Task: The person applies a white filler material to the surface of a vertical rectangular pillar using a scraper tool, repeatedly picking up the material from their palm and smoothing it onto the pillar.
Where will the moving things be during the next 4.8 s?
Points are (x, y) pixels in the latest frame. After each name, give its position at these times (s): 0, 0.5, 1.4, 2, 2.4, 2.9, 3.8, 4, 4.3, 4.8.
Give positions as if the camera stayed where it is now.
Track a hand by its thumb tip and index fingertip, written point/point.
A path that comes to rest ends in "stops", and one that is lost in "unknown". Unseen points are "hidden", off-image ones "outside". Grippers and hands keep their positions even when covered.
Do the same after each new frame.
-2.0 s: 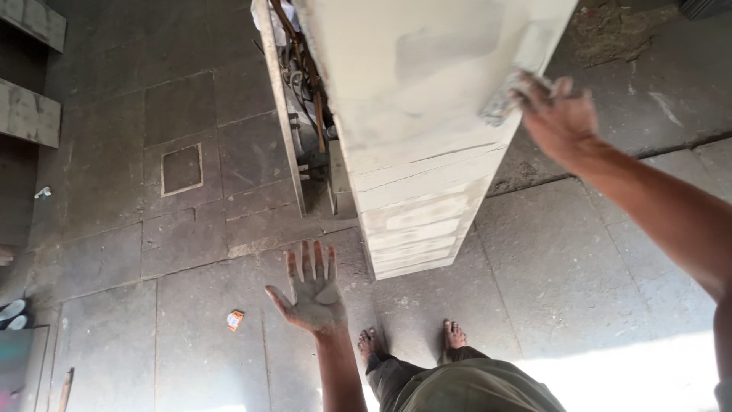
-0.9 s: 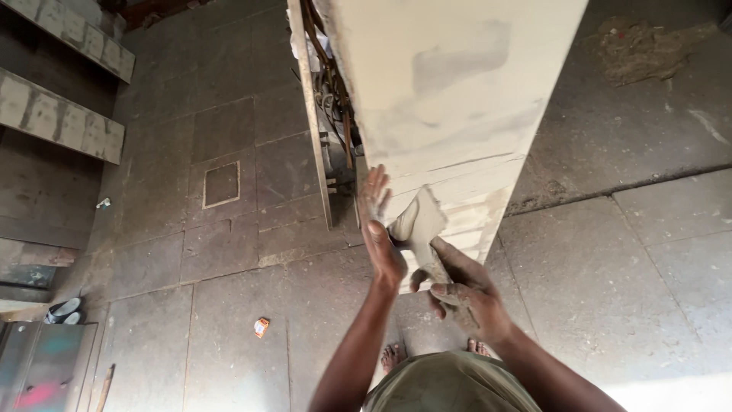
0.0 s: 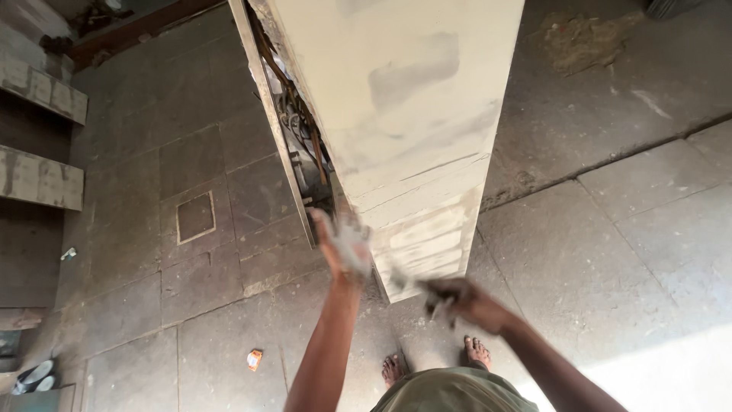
putty scraper: (419, 284) (460, 129) (394, 210) (374, 170) (374, 125) (541, 136) (440, 228) (417, 273) (461, 130) (513, 142)
left hand: (311, 220)/(328, 214) (264, 337)/(292, 319) (348, 214)/(340, 187) (214, 246)/(257, 206) (230, 240)/(269, 202) (291, 246)/(322, 217) (400, 220)/(388, 168) (301, 245)/(339, 194) (281, 257)/(325, 219) (299, 246)/(340, 219)
right hand: (439, 308)/(418, 279) (458, 166)/(455, 134) (412, 247)/(399, 218) (408, 190)/(369, 177) (407, 142)/(381, 133) (551, 157)/(535, 138) (448, 276)/(435, 256) (428, 297)/(408, 259) (472, 157)/(464, 125) (507, 162)/(508, 144)

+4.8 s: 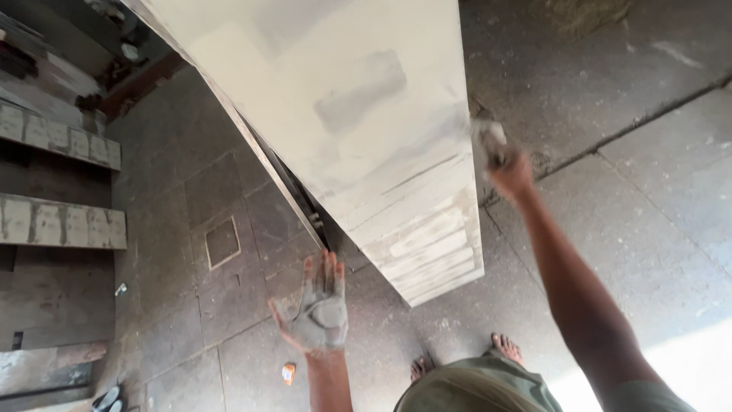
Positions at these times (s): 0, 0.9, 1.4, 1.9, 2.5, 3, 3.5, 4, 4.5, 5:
putty scraper: (489, 140) (467, 266) (503, 176) (439, 195) (294, 258) (308, 344) (312, 186) (424, 152) (466, 217) (410, 314)
left hand: (267, 298)/(312, 257) (442, 209)/(454, 216) (359, 264)/(373, 266) (283, 373)/(304, 368) (222, 375)/(236, 364) (208, 341)/(236, 294) (187, 348)/(216, 309) (204, 385)/(226, 343) (334, 313)/(336, 293) (328, 263)/(340, 228)
right hand: (486, 162)/(484, 142) (495, 282)/(472, 273) (502, 198)/(505, 176) (425, 222)/(443, 192) (292, 282)/(299, 264) (318, 376)/(312, 342) (339, 197)/(318, 193) (446, 171)/(425, 160) (490, 238)/(464, 212) (451, 337)/(425, 319)

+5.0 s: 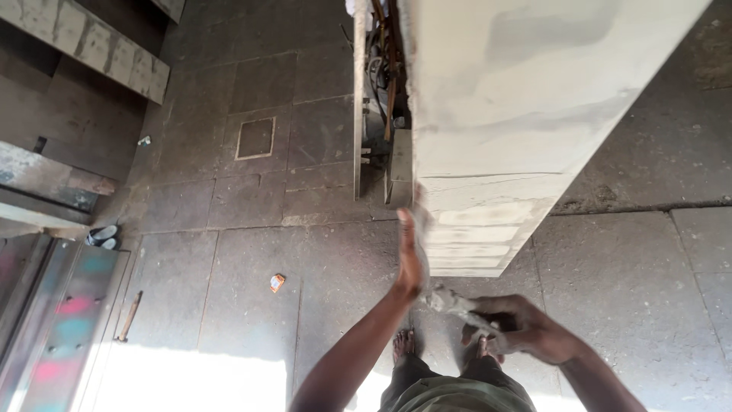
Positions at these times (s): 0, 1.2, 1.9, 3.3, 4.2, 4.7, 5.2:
putty scraper: (451, 303) (387, 86) (419, 248) (510, 191) (350, 236) (389, 279) (425, 147)
left hand: (398, 219)/(412, 186) (178, 255)/(227, 223) (245, 208)/(312, 177) (329, 280)/(344, 287) (323, 228)/(322, 203) (322, 259)/(344, 224) (324, 237)/(344, 212)
right hand: (489, 345)/(462, 314) (396, 134)/(371, 97) (428, 298)/(415, 252) (481, 209)/(518, 188) (350, 271)/(347, 248) (400, 311)/(391, 275) (453, 158)/(426, 146)

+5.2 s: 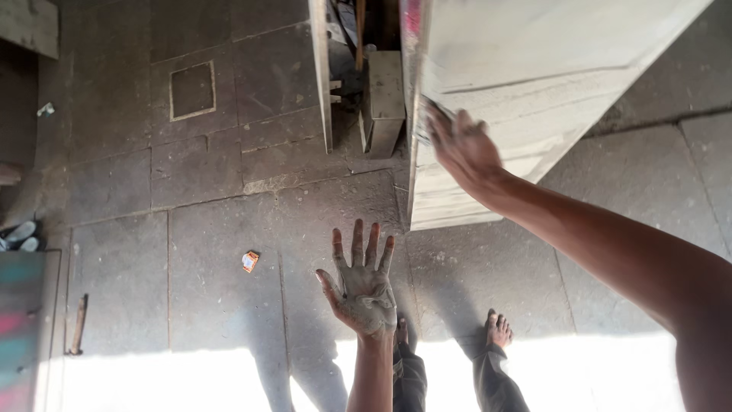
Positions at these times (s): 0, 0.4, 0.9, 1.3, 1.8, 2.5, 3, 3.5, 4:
putty scraper: (430, 114) (539, 96) (614, 246) (534, 369) (417, 351) (460, 385) (656, 114) (443, 119) (322, 225)
left hand: (316, 276)/(335, 230) (320, 294)/(339, 247) (482, 288)/(466, 256) (528, 285)/(507, 261) (341, 362)/(375, 275) (458, 301)/(478, 292) (385, 310)/(393, 276) (215, 350)/(248, 323) (271, 220)/(278, 176)
right hand: (471, 126)/(430, 113) (556, 127)/(537, 105) (618, 281)/(596, 236) outside/(545, 386) (438, 408)/(422, 361) outside/(482, 392) (630, 147)/(658, 114) (397, 153)/(452, 124) (343, 301)/(340, 234)

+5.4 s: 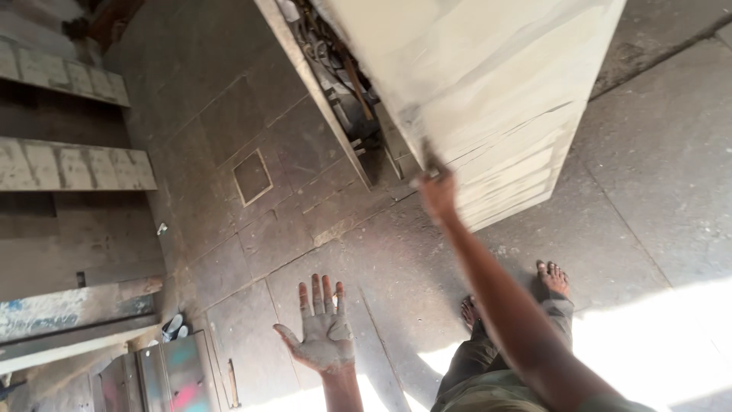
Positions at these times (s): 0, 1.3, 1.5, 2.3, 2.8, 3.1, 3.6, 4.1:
putty scraper: (426, 151) (427, 260) (431, 275) (506, 107) (307, 214) (337, 274) (566, 107) (495, 90)
left hand: (274, 328)/(303, 285) (277, 270)/(313, 203) (372, 237)/(413, 218) (316, 358)/(336, 333) (243, 337)/(250, 308) (291, 289)/(282, 226) (240, 315)/(282, 233) (243, 376)/(274, 325)
right hand: (421, 180)/(427, 144) (465, 305)/(432, 259) (461, 298)/(433, 269) (475, 148)/(514, 103) (316, 250)/(315, 204) (364, 326)/(348, 297) (564, 124)/(562, 110) (489, 135)/(499, 92)

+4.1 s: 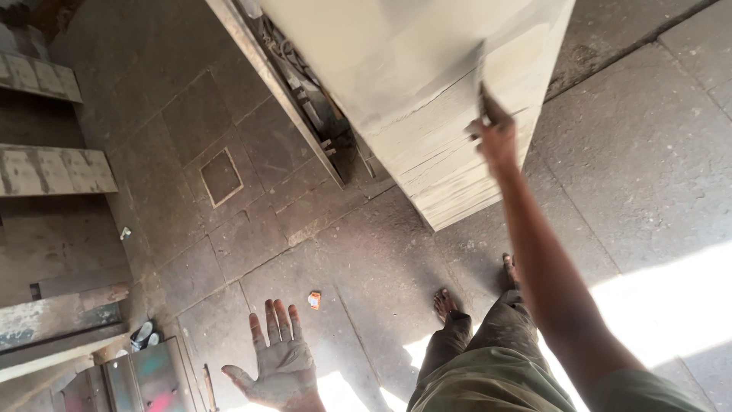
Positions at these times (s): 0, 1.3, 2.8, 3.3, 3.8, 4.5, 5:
putty scraper: (480, 82) (277, 283) (571, 65) (585, 115) (504, 284) (533, 108) (398, 180)
left hand: (219, 368)/(253, 316) (194, 328)/(201, 246) (297, 394)/(320, 324) (362, 332)/(379, 274) (469, 212)/(455, 214) (392, 278)/(401, 276) (337, 366)/(355, 361)
right hand: (473, 127)/(484, 84) (307, 341)/(292, 308) (570, 82)/(568, 78) (586, 117)/(567, 111) (536, 296)/(503, 279) (522, 129)/(538, 104) (378, 202)/(403, 177)

